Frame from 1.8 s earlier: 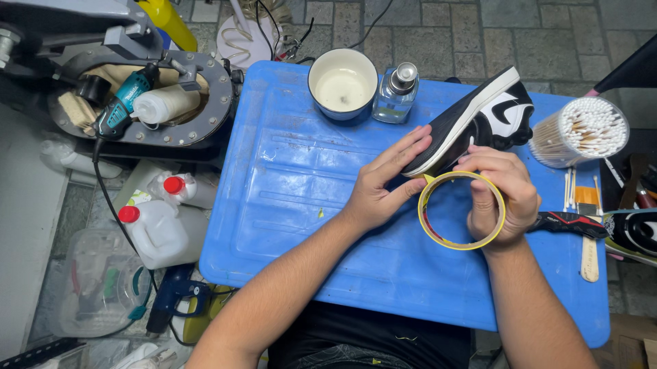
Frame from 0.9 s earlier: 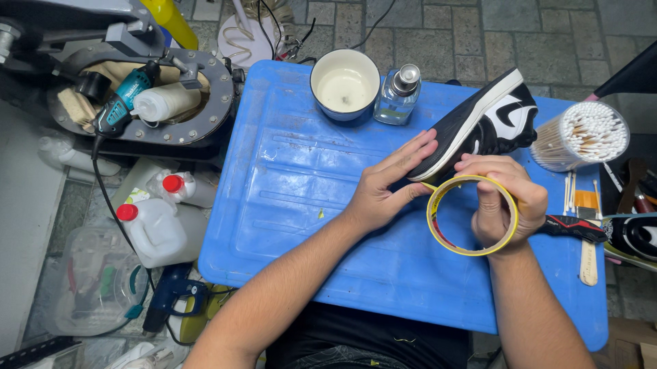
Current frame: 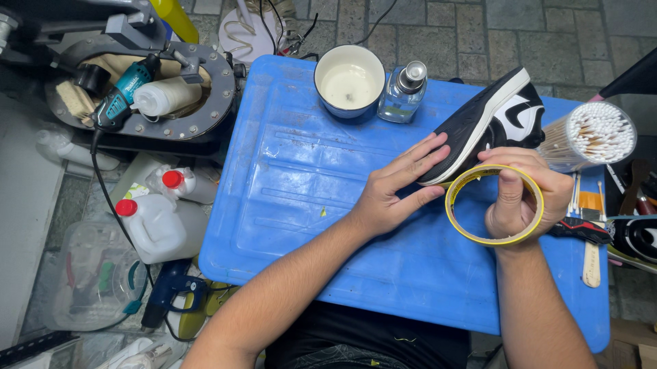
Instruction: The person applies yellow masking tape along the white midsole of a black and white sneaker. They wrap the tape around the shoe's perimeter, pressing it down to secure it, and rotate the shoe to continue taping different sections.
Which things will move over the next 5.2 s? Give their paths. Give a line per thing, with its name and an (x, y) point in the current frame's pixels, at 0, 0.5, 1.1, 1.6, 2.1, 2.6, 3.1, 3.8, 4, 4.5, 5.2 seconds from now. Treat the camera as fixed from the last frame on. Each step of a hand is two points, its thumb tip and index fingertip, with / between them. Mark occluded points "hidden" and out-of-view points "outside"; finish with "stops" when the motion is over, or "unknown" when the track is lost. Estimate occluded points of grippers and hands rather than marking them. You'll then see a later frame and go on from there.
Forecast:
yellow masking tape roll: (494, 204) (493, 205) (498, 199) (484, 204) (492, 200) (484, 201) (485, 194) (487, 194) (490, 194) (490, 193) (491, 189)
left hand: (440, 193)/(446, 150) (438, 192)/(446, 151) (434, 201)/(446, 151) (440, 202)/(440, 150) (443, 205)/(444, 153) (435, 213)/(442, 164) stops
right hand: (507, 169)/(516, 165) (504, 167)/(501, 169) (509, 162)/(521, 163) (493, 167)/(499, 167) (500, 163)/(503, 165) (484, 163)/(494, 161) (485, 160)/(481, 160) (499, 159)/(494, 161) (501, 160)/(496, 161) (501, 158)/(498, 159) (500, 156)/(498, 155)

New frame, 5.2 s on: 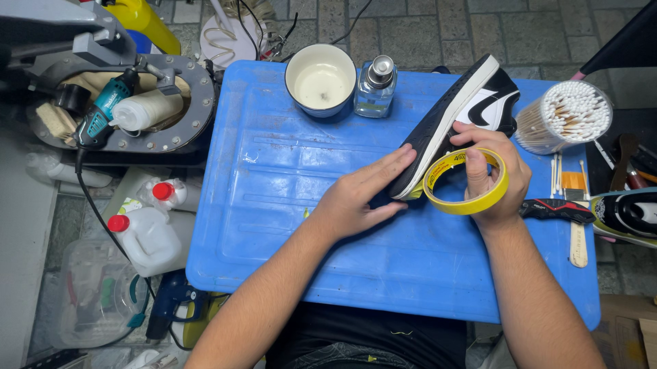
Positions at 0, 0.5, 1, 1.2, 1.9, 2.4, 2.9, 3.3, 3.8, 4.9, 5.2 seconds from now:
black and white sneaker: (458, 120) (459, 120) (456, 124) (458, 121) (464, 120) (468, 121) (468, 121) (463, 122) (462, 122) (451, 128) (435, 137)
yellow masking tape roll: (465, 180) (465, 179) (463, 184) (461, 189) (453, 187) (456, 187) (458, 189) (458, 194) (457, 187) (444, 192) (435, 193)
left hand: (402, 207)/(413, 153) (411, 208)/(414, 151) (425, 204)/(423, 143) (421, 204)/(422, 145) (417, 202)/(424, 148) (418, 203)/(425, 149) (419, 207)/(425, 148) (418, 203)/(423, 146) (416, 200)/(422, 147) (400, 196)/(409, 152) (382, 202)/(393, 158)
right hand: (471, 147)/(470, 146) (470, 148)/(469, 142) (456, 153)/(457, 150) (443, 161)/(451, 155) (450, 154)/(459, 154) (454, 152)/(464, 154) (461, 155)/(470, 155) (462, 162)/(473, 154) (459, 150)/(468, 148) (439, 159)/(445, 159) (431, 162)/(438, 162)

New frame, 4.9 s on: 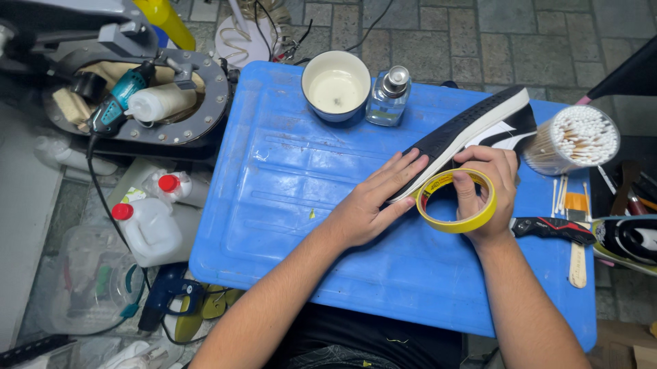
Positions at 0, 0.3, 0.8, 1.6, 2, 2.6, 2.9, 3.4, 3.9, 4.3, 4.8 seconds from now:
black and white sneaker: (468, 138) (451, 146) (453, 144) (452, 143) (452, 143) (453, 143) (452, 145) (436, 157) (428, 162) stops
yellow masking tape roll: (456, 200) (447, 201) (451, 204) (450, 201) (449, 199) (450, 197) (445, 196) (435, 196) (434, 191) (437, 193) (442, 180)
left hand: (413, 201)/(425, 158) (395, 206)/(409, 163) (409, 215)/(407, 158) (406, 202)/(406, 156) (407, 201)/(406, 156) (403, 198)/(406, 156) (397, 192)/(403, 153) (375, 192)/(389, 156) (365, 188)/(371, 155) (360, 181)/(366, 157) (362, 179)/(368, 157)
right hand: (453, 168)/(459, 168) (446, 170)/(452, 170) (453, 171)/(458, 168) (457, 170)/(465, 164) (458, 166)/(464, 164) (450, 165)/(464, 164) (448, 167)/(460, 166) (443, 169)/(454, 171) (440, 171)/(454, 159) (439, 184)/(444, 168) (452, 179)/(451, 166)

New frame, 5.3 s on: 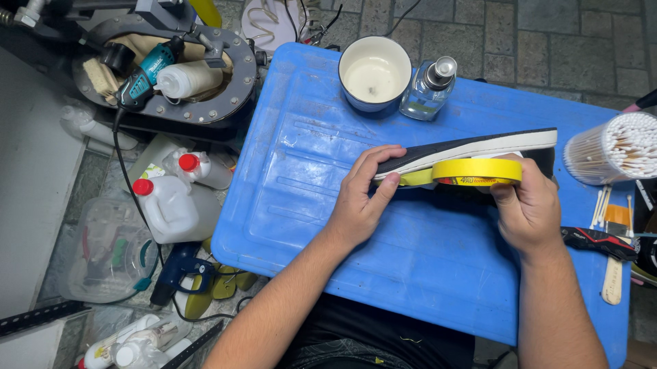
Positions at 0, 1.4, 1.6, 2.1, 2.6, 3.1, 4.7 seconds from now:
black and white sneaker: (467, 162) (468, 162) (471, 163) (458, 183) stops
yellow masking tape roll: (477, 172) (473, 176) (470, 184) (448, 204) (461, 192) (468, 190) (468, 191)
left hand: (396, 174)/(400, 152) (415, 179)/(411, 154) (410, 180)/(411, 155) (388, 181)/(397, 158) (390, 178)/(396, 153) stops
right hand: (492, 181)/(492, 165) (488, 188)/(490, 170) (485, 197)/(488, 182) (467, 206)/(472, 197) (473, 209)/(482, 189) (485, 212)/(489, 187) (478, 205)/(490, 183)

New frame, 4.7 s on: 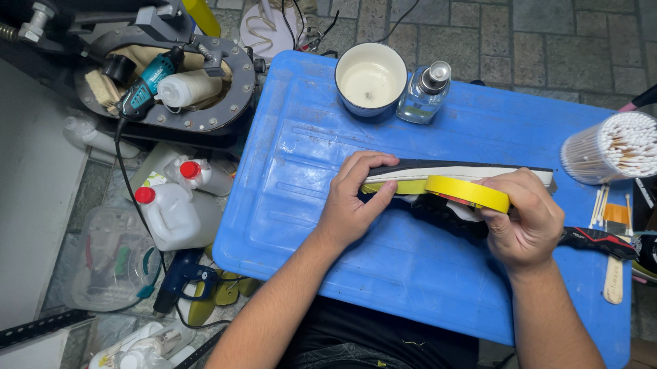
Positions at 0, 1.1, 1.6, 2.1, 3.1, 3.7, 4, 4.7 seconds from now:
yellow masking tape roll: (467, 194) (462, 197) (462, 194) (470, 200) (467, 195) (471, 193) (465, 202) (495, 210)
left hand: (393, 184)/(393, 163) (410, 191)/(390, 164) (385, 192)/(392, 159) (397, 197)/(395, 157) (402, 183)/(398, 162) (403, 191)/(407, 156) (409, 188)/(413, 163) (406, 193)/(410, 171)
right hand: (478, 208)/(488, 186) (471, 212)/(483, 187) (471, 211)/(482, 184) (483, 215)/(493, 186) (484, 207)/(488, 179) (468, 200)/(490, 177) (474, 198)/(482, 176) (511, 207)/(517, 179)

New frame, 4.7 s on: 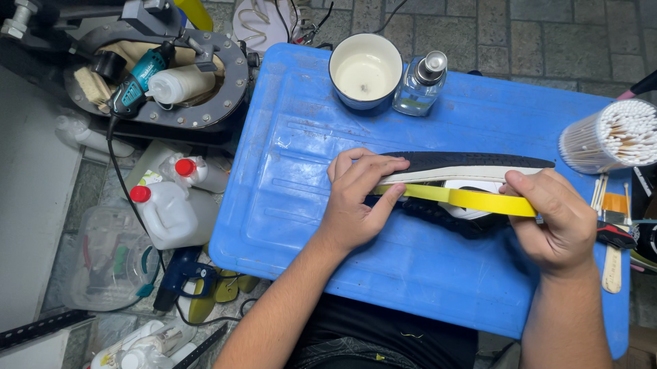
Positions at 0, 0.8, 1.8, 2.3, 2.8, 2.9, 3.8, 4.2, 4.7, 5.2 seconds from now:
yellow masking tape roll: (492, 203) (499, 192) (500, 186) (498, 186) (499, 186) (500, 186) (495, 186) (494, 186) (481, 199) (486, 205)
left hand: (401, 187)/(405, 165) (400, 185)/(402, 164) (402, 185)/(401, 163) (405, 188)/(401, 165) (409, 189)/(403, 167) (409, 188)/(403, 167) (414, 189)/(402, 167) (417, 186)/(401, 166) (408, 177)/(395, 156) (412, 184)/(406, 161)
right hand: (508, 199)/(514, 171) (531, 202)/(530, 177) (534, 190)/(530, 165) (530, 183)/(524, 164) (534, 186)/(530, 165) (534, 187)/(530, 166) (525, 186)/(522, 166) (524, 186)/(522, 164) (511, 212)/(515, 180) (481, 234)/(495, 194)

